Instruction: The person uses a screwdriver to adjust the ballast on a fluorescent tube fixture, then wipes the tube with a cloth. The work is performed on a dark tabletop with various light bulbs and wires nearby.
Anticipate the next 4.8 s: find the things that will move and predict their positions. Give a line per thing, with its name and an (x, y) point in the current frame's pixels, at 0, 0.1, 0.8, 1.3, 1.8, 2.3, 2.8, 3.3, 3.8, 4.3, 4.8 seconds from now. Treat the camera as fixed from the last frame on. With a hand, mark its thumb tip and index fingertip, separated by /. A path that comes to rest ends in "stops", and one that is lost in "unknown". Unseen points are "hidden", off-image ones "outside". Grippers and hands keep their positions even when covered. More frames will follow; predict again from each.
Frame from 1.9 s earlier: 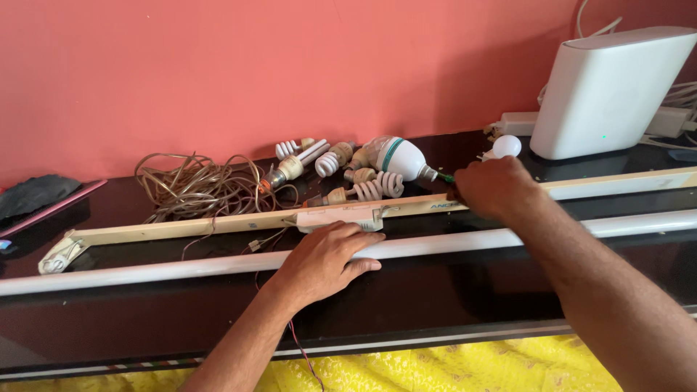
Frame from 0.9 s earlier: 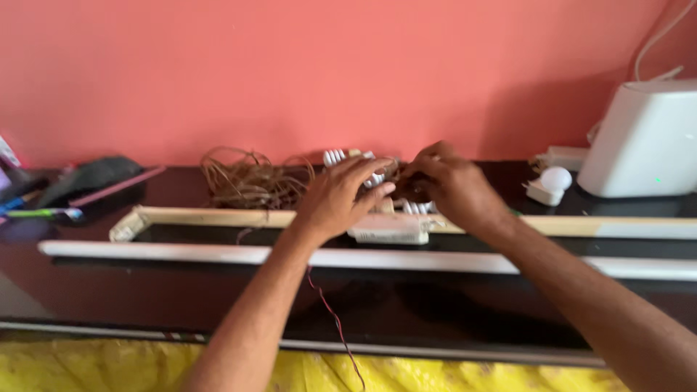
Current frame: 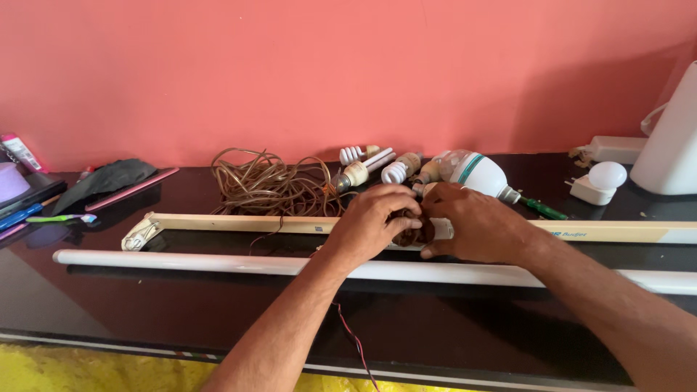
cream tube light fixture with white ballast: (444, 229) (452, 229) (465, 233) (455, 232) (458, 230) (457, 225) (421, 229) (435, 222) (435, 219) (442, 219) (444, 220)
brown cloth rag: (414, 229) (415, 231) (443, 221) (372, 217) (333, 234) (329, 203) (236, 196) (239, 210) (189, 205) (207, 202) (174, 200)
left hand: (422, 225)/(419, 212) (417, 228)/(418, 217) (430, 247)/(444, 239) (356, 241)/(370, 231) (339, 236)/(343, 225) (326, 217)/(329, 211) (235, 199)/(235, 180) (234, 209)/(240, 197) (183, 205)/(185, 197) (197, 209)/(207, 200) (169, 201)/(175, 194)
right hand: (420, 258)/(417, 220) (438, 256)/(425, 214) (452, 251)/(446, 217) (455, 245)/(450, 211) (444, 247)/(447, 212) (441, 244)/(451, 203) (299, 220)/(297, 193) (272, 221)/(261, 197) (282, 205)/(262, 200) (282, 206)/(272, 204) (284, 204)/(269, 200)

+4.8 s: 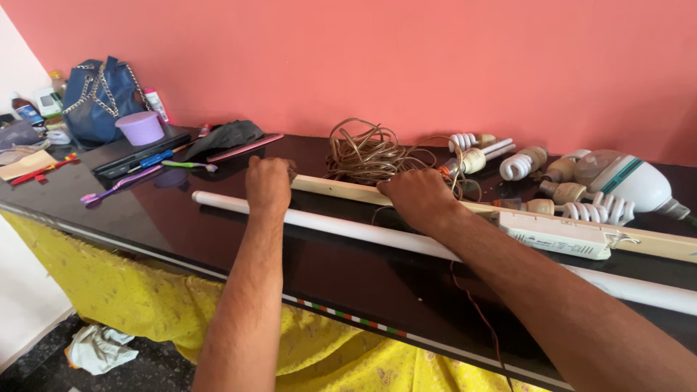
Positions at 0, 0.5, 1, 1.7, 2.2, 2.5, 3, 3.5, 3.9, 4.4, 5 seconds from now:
cream tube light fixture with white ballast: (595, 235) (592, 234) (594, 239) (592, 238) (591, 239) (590, 235) (583, 235) (603, 251) (603, 251) (603, 251) (603, 264)
brown cloth rag: (291, 172) (302, 174) (320, 180) (329, 188) (373, 195) (373, 195) (369, 199) (362, 200) (388, 184) (571, 196) (566, 234)
left hand: (287, 172)/(292, 166) (291, 180)/(305, 171) (318, 182)/(324, 172) (331, 184)/(338, 175) (378, 189)/(377, 186) (370, 194)/(376, 180) (372, 196)/(379, 182) (370, 193)/(374, 184) (379, 175)/(386, 159) (567, 187)/(561, 170) (533, 232)/(540, 204)
right hand: (399, 192)/(382, 185) (423, 182)/(402, 180) (395, 207)/(402, 191) (401, 206)/(399, 190) (411, 197)/(414, 189) (414, 194)/(407, 186) (404, 199)/(408, 187) (576, 177)/(578, 169) (636, 158)/(630, 151) (579, 209)/(586, 165) (568, 248)/(569, 233)

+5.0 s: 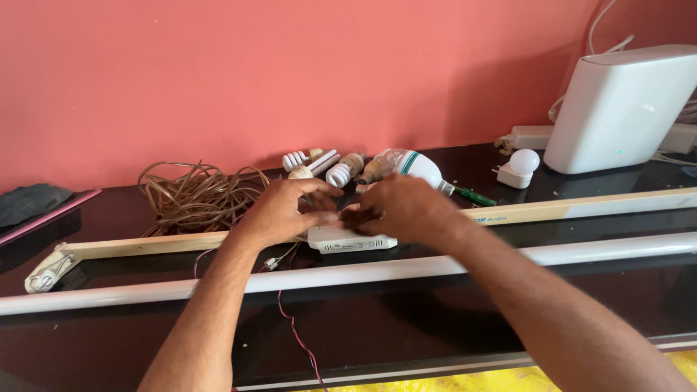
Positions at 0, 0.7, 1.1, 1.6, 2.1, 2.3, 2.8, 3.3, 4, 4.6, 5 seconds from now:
cream tube light fixture with white ballast: (387, 235) (389, 229) (389, 224) (391, 228) (388, 226) (389, 228) (393, 228) stops
brown cloth rag: (357, 218) (422, 191) (474, 170) stops
green screwdriver: (473, 196) (473, 196) (473, 196) (473, 196) (473, 196) (479, 186) (473, 176) (480, 157) (480, 120) (480, 112) (428, 152)
left hand: (336, 222)/(339, 195) (361, 251)/(348, 219) (352, 254)/(345, 222) (347, 259)/(342, 218) (345, 255)/(346, 221) (342, 254)/(346, 224) (349, 248)/(348, 219) (349, 241)/(349, 219) (351, 233)/(353, 220) (349, 261)/(356, 215) (345, 253)/(353, 224)
right hand: (363, 229)/(366, 215) (451, 168)/(448, 153) (440, 344)/(448, 328) (489, 183)/(494, 177) (462, 189)/(475, 184) (473, 179)/(471, 173) (484, 178)/(485, 170) (489, 160)/(499, 161) (489, 124)/(500, 129) (485, 117)/(498, 120) (440, 156)/(442, 155)

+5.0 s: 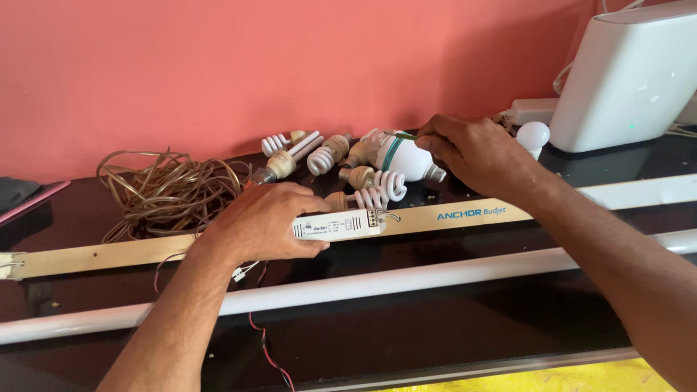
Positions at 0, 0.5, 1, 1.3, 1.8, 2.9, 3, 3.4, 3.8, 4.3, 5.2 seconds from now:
green screwdriver: (408, 136) (427, 164) (398, 172) (385, 167) (370, 179) (392, 239) (391, 229) (374, 184) (369, 181) (369, 179) (371, 185)
left hand: (318, 252)/(327, 218) (313, 247)/(320, 220) (314, 247)/(324, 211) (331, 250)/(323, 211) (339, 255)/(329, 211) (349, 203)/(357, 179) (344, 202)/(359, 175) (389, 203)/(375, 189) (389, 205)/(384, 177) (390, 205)/(385, 180) (386, 209)/(375, 193)
right hand: (422, 140)/(425, 138) (414, 182)/(418, 165) (390, 177)/(396, 131) (376, 178)/(385, 137) (361, 191)/(367, 150) (367, 208)/(363, 187) (369, 197)/(367, 177) (373, 168)/(378, 148) (391, 189)/(393, 167) (407, 215)/(405, 193) (373, 178)/(374, 159)

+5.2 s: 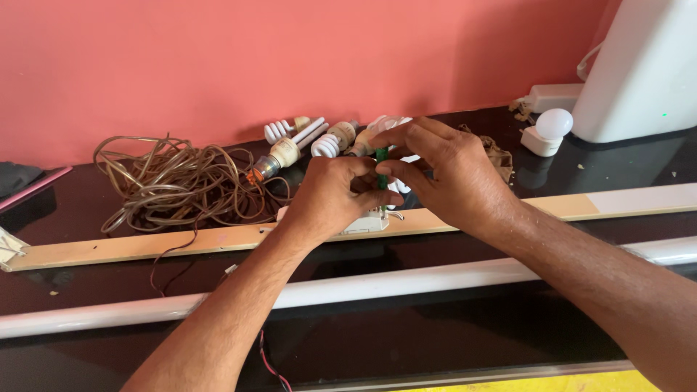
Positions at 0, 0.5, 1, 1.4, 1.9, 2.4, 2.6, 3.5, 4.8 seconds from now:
left hand: (397, 200)/(386, 184) (395, 199)/(383, 186) (395, 198)/(381, 186) (397, 198)/(381, 184) (399, 185)/(380, 177) (395, 184)/(384, 175) (392, 183)/(383, 177) (395, 185)/(387, 173) (345, 240)/(354, 199)
right hand: (384, 168)/(385, 148) (383, 166)/(382, 144) (383, 165)/(382, 143) (384, 162)/(383, 143) (379, 163)/(372, 144) (381, 161)/(379, 143) (379, 161)/(376, 142) (376, 163)/(381, 147) (372, 176)/(373, 148)

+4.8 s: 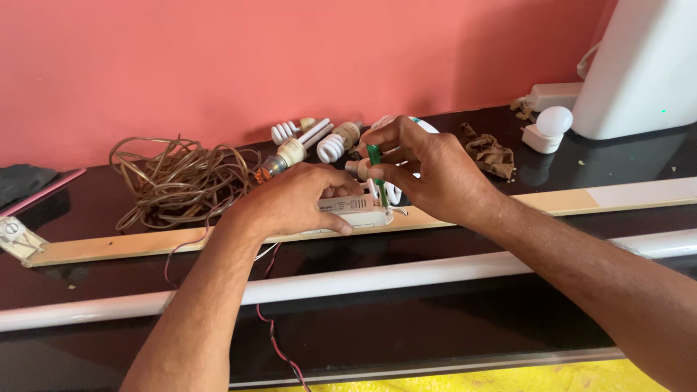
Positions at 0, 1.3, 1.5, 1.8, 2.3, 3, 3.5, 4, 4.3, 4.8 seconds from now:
cream tube light fixture with white ballast: (376, 216) (322, 227) stops
green screwdriver: (378, 174) (318, 151) (274, 150) (259, 174) (275, 172) (276, 173) (277, 173) (277, 176) stops
left hand: (347, 236)/(355, 196) (282, 164)/(271, 162) (246, 133)/(240, 131) (263, 151)/(242, 140) (270, 156)/(245, 149) (269, 161)/(247, 148) (269, 162)/(247, 149) (273, 163)/(248, 156) (272, 163)/(250, 155) (268, 162)/(255, 157)
right hand: (372, 173)/(373, 146) (315, 148)/(328, 108) (263, 151)/(279, 116) (251, 173)/(257, 140) (252, 175)/(258, 147) (254, 175)/(258, 149) (254, 177)/(260, 148) (247, 178)/(264, 154) stops

